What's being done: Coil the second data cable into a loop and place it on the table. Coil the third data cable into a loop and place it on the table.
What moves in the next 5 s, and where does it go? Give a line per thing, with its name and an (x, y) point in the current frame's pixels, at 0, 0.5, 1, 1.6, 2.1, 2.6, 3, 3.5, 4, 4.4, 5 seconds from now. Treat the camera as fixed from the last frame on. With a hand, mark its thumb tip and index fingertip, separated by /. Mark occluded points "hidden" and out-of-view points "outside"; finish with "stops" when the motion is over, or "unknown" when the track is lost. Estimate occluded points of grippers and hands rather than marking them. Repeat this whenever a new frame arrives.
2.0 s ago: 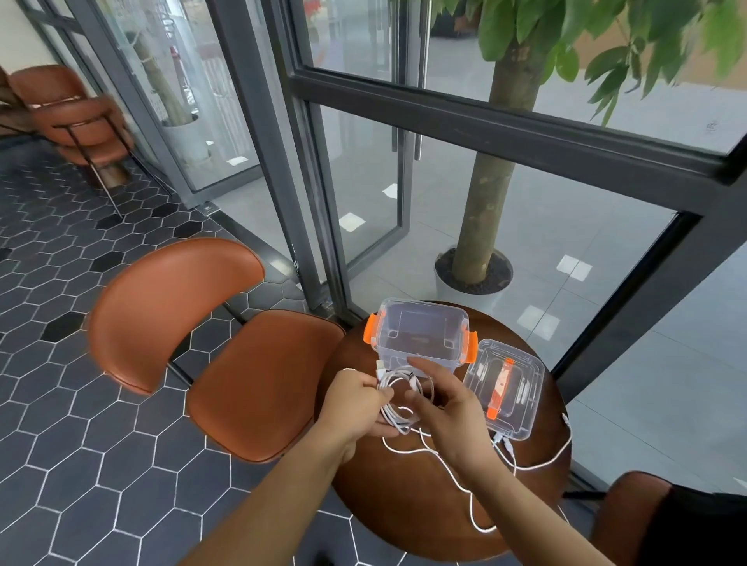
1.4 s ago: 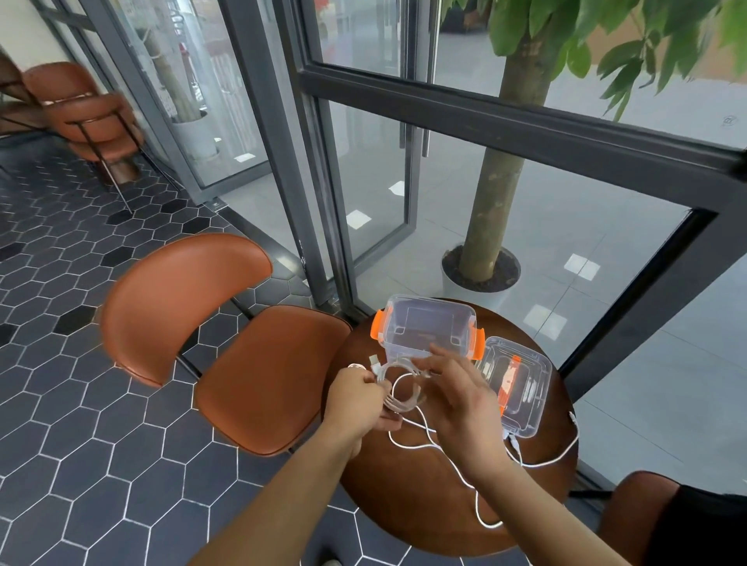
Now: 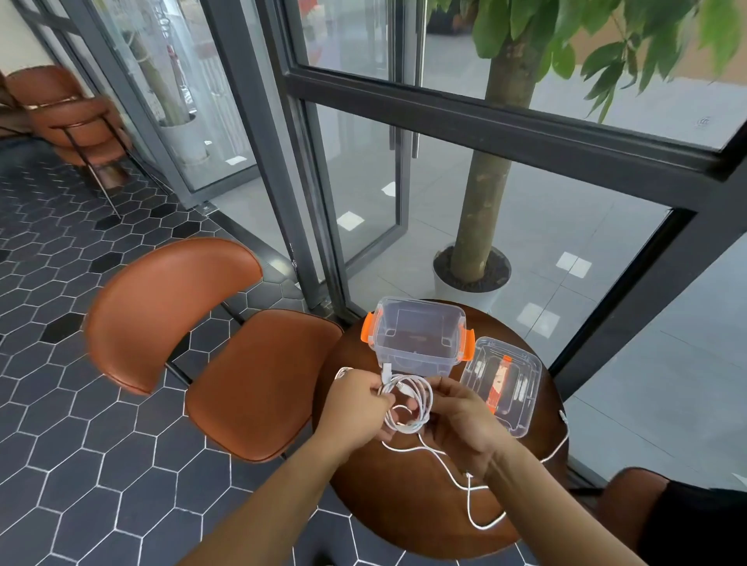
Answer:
white data cable: (406, 403) (405, 416) (412, 422) (392, 423) (354, 421) (338, 414) (342, 416) (340, 414) stops
white data cable: (466, 487) (466, 487) (466, 487) (466, 487) (466, 487) (466, 487) (466, 487) (466, 487) (466, 487) (466, 487) (431, 410)
left hand: (386, 396)/(394, 404) (381, 403)/(391, 407) (400, 401)/(414, 408) (382, 404)/(393, 413) (334, 424)/(343, 411) (322, 417)/(333, 408) (324, 414)/(329, 405) (322, 412)/(324, 400) (364, 430)/(369, 418) (406, 441)/(406, 427) (404, 448)/(411, 439)
right hand: (414, 402)/(407, 391) (417, 389)/(413, 383) (423, 390)/(416, 392) (399, 426)/(396, 409) (365, 423)/(363, 415) (346, 412)/(348, 405) (351, 412)/(352, 405) (359, 408)/(356, 398) (409, 434)/(403, 428) (457, 453)/(450, 449) (461, 457)/(448, 454)

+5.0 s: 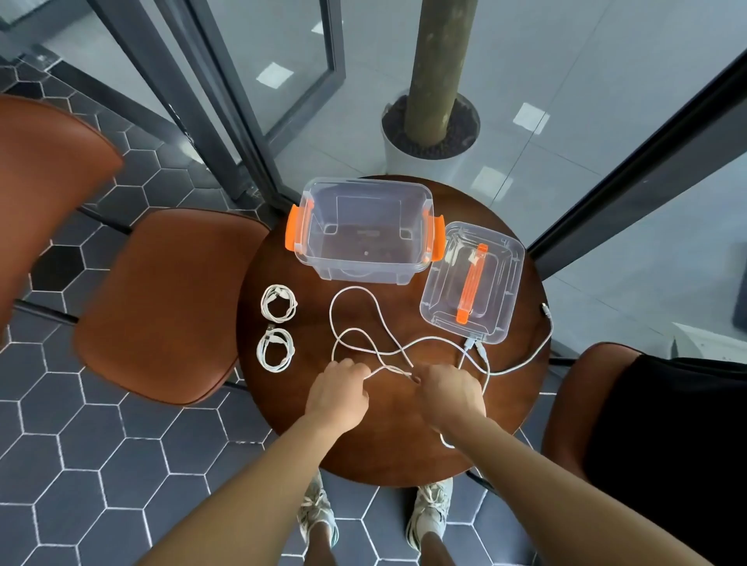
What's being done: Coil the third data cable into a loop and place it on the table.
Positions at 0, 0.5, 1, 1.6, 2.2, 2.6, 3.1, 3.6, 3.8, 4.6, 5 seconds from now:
white data cable: (394, 370) (403, 382) (408, 411) (410, 364) (389, 372) (329, 336) (290, 351) (257, 356) (273, 380) (253, 374) (255, 364)
left hand: (362, 382)/(370, 367) (375, 356)/(378, 362) (385, 325)/(400, 332) (341, 270)/(379, 286) (264, 277)/(298, 296) (320, 331)/(364, 345) (258, 312)/(310, 300) (132, 287)/(163, 238) (179, 317)/(239, 293) (244, 347)/(275, 366) (212, 311)/(249, 329)
right hand: (432, 385)/(416, 381) (437, 370)/(426, 369) (456, 340)/(443, 323) (429, 374)/(414, 357) (392, 368)/(388, 386) (357, 290)/(377, 325) (296, 346)/(278, 330) (337, 409)/(330, 432) (329, 404)/(356, 434) (264, 360)/(267, 359) (250, 381)/(262, 373)

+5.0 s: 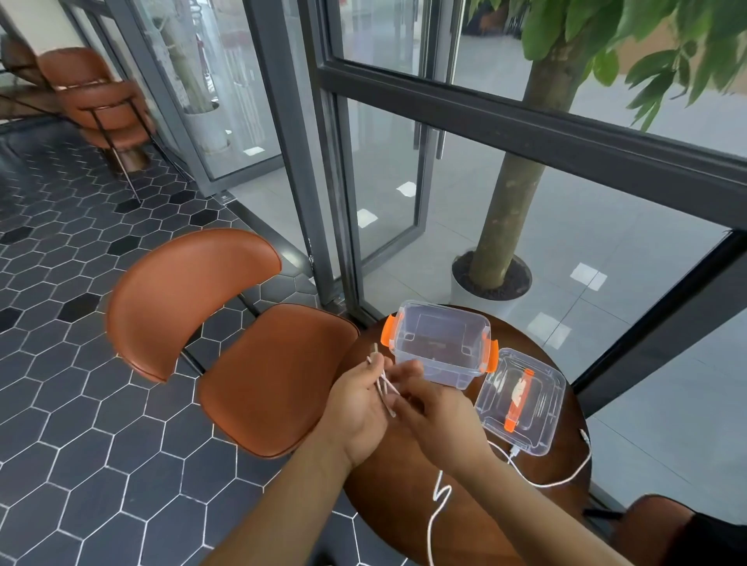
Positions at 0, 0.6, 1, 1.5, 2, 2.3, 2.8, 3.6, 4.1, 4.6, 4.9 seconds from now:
white data cable: (385, 391) (368, 393) (378, 398) (382, 416) (385, 407) (374, 394) (390, 391) (394, 435) (391, 409) (406, 399) (412, 413)
left hand: (379, 353)/(397, 364) (350, 342)/(372, 351) (377, 368)/(408, 386) (386, 377)/(411, 391) (375, 368)/(395, 375) (356, 352)/(376, 365) (375, 360)/(392, 378) (397, 393)/(428, 419) (382, 373)/(413, 382) (390, 364)/(421, 371) (408, 372)/(431, 389)
right hand: (391, 391)/(391, 394) (419, 414)/(429, 436) (415, 384)/(426, 401) (392, 389)/(387, 360) (390, 392)/(379, 385) (406, 446)/(389, 430) (425, 443)/(428, 453) (416, 384)/(413, 399) (401, 423)/(407, 418) (437, 423)/(420, 430) (430, 421)/(422, 420)

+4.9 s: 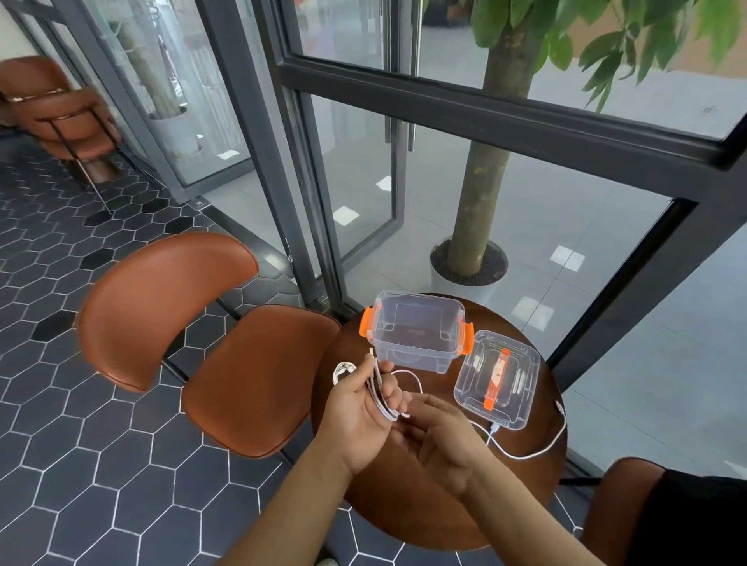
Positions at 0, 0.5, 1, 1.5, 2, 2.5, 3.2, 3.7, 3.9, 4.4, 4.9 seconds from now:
white data cable: (383, 394) (399, 392) (406, 386) (415, 377) (403, 374) (395, 369) (398, 373) (400, 384) (396, 380) (398, 375) (406, 393)
left hand: (376, 356)/(398, 370) (388, 379)/(387, 394) (384, 394)/(398, 372) (397, 384)/(406, 366) (400, 370)/(404, 349) (391, 360)/(381, 347) (378, 353)/(384, 353) (392, 381)/(382, 354) (383, 376)/(375, 355) (385, 375)/(383, 356) (395, 391)/(397, 377)
right hand: (400, 401)/(394, 401) (402, 410)/(406, 402) (422, 399)/(426, 399) (425, 386)/(434, 390) (413, 383)/(422, 389) (405, 380)/(414, 386) (412, 381)/(423, 385) (410, 388)/(422, 390) (420, 381)/(418, 383) (440, 390)/(441, 388) (414, 399)/(405, 387)

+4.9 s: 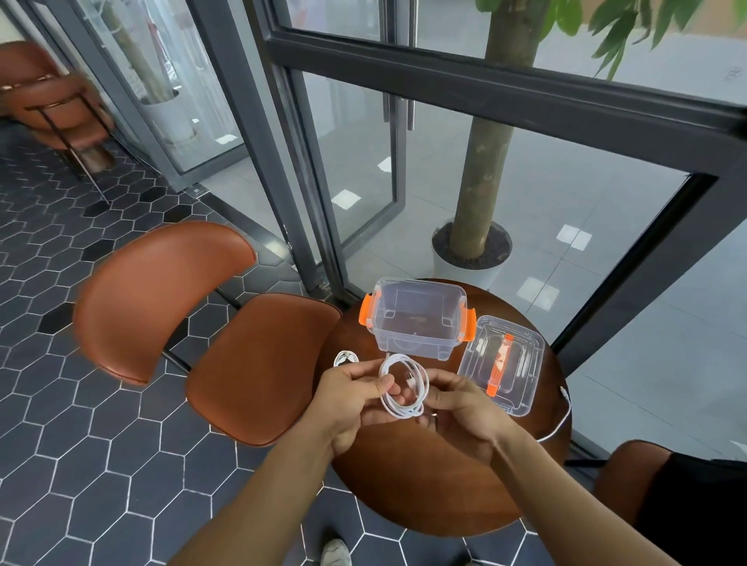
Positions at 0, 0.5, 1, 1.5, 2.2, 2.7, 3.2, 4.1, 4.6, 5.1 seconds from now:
white data cable: (404, 386) (403, 388) (405, 390) (404, 390) (398, 369) (409, 370) (409, 379) (396, 392) (380, 399) (359, 423)
left hand: (393, 385)/(395, 369) (391, 389)/(395, 369) (396, 397)/(399, 373) (392, 392)/(395, 383) (380, 372)/(375, 357) (400, 377)/(390, 350) (393, 373)/(391, 361) (385, 387)/(385, 375) (363, 403)/(361, 387) (345, 424)/(345, 411)
right hand: (412, 393)/(403, 380) (404, 404)/(416, 364) (406, 391)/(410, 371) (411, 392)/(405, 365) (439, 370)/(434, 364) (427, 351)/(430, 350) (421, 361)/(421, 362) (404, 388)/(406, 373) (395, 386)/(389, 386) (375, 417)/(368, 416)

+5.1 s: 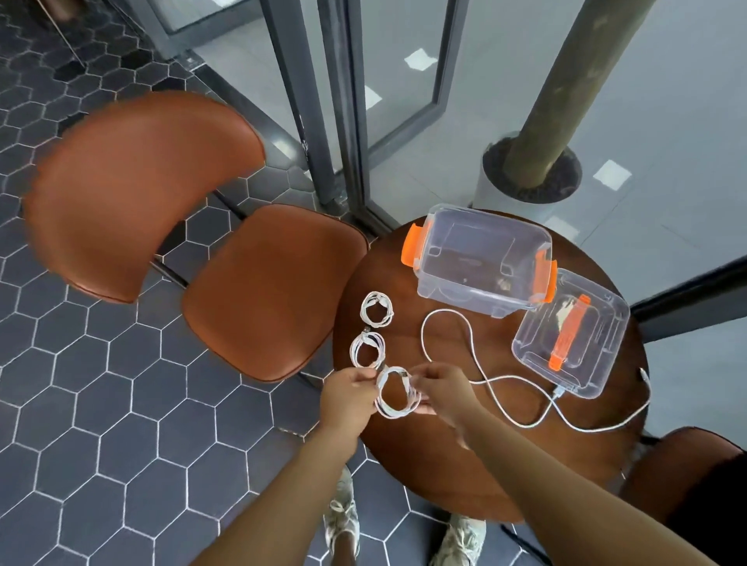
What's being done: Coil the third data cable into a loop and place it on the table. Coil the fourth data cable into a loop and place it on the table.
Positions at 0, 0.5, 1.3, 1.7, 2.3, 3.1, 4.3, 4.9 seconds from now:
white data cable: (397, 392) (404, 365) (412, 335) stops
white data cable: (490, 379) (490, 379) (490, 379) (490, 379) (490, 379) (555, 425) (432, 476) (441, 496)
left hand: (379, 392)/(382, 378) (389, 359)/(393, 347) (401, 330)/(404, 320) (412, 340)/(415, 322) (475, 391)/(470, 355) (508, 340)/(521, 353) (287, 369)/(314, 362) (329, 381)/(355, 382)
right hand: (415, 385)/(406, 383) (414, 358)/(411, 354) (426, 338)/(420, 335) (461, 356)/(456, 338) (507, 393)/(507, 386) (578, 478)/(586, 480) (542, 402)/(556, 370) (404, 379)/(391, 357)

